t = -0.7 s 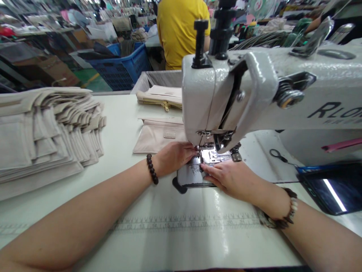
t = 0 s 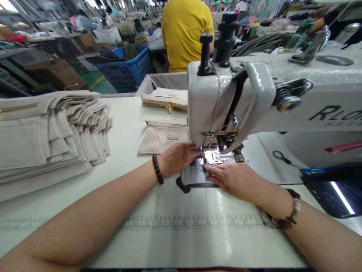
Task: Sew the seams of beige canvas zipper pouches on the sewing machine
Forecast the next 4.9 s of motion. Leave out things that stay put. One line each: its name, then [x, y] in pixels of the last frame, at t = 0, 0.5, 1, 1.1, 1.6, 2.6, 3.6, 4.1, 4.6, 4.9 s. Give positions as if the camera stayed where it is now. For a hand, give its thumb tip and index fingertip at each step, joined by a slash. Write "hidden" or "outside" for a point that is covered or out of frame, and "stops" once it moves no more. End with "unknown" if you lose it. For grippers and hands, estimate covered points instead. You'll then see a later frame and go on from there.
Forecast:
beige canvas zipper pouch: [169, 138] [157, 156] [177, 199] [191, 210] [186, 205] [183, 207] [182, 210] [183, 212] [182, 181] [181, 164]
left hand: [198, 156]/[198, 157] [197, 160]/[197, 164] [186, 195]/[184, 173] [195, 244]/[193, 198] [201, 258]/[213, 234] [207, 266]/[210, 264] outside/[206, 268] outside/[215, 271] unknown
right hand: [209, 176]/[206, 168] [209, 177]/[205, 169] [210, 177]/[208, 171] [213, 178]/[211, 174] [231, 250]/[220, 235] outside outside/[218, 265] outside [215, 227]/[216, 238] [211, 204]/[212, 210]

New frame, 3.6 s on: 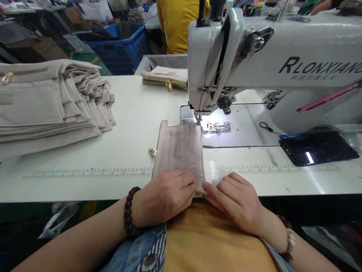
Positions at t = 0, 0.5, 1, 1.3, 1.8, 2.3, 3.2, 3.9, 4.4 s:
beige canvas zipper pouch: [180, 156] [181, 156] [180, 141] [179, 129] [178, 115] [178, 105] [177, 105] [170, 108] [166, 143]
right hand: [212, 195]/[206, 187] [216, 196]/[208, 200] [205, 170]/[206, 179] [203, 158]/[204, 162] [201, 137]/[201, 142] [202, 135]/[202, 140] [223, 107]/[228, 121] [214, 122]/[217, 131] [208, 135]/[206, 138]

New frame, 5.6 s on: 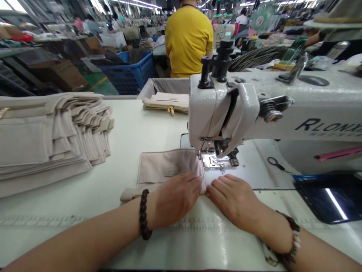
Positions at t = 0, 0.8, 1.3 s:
beige canvas zipper pouch: [169, 171] [169, 154] [169, 152]
left hand: [198, 193]/[200, 190] [194, 173]/[199, 169] [195, 170]/[198, 167]
right hand: [210, 193]/[211, 198] [215, 178]/[224, 187] [206, 180]/[204, 167]

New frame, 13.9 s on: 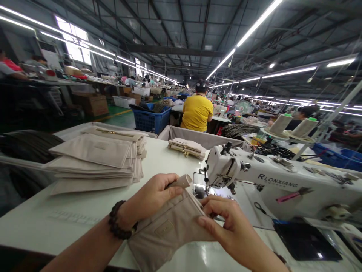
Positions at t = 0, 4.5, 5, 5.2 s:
beige canvas zipper pouch: [169, 227] [186, 220] [185, 216] [177, 220]
left hand: [184, 189]/[182, 194] [202, 201]/[200, 203] [206, 193]/[202, 196] [202, 193]/[197, 197]

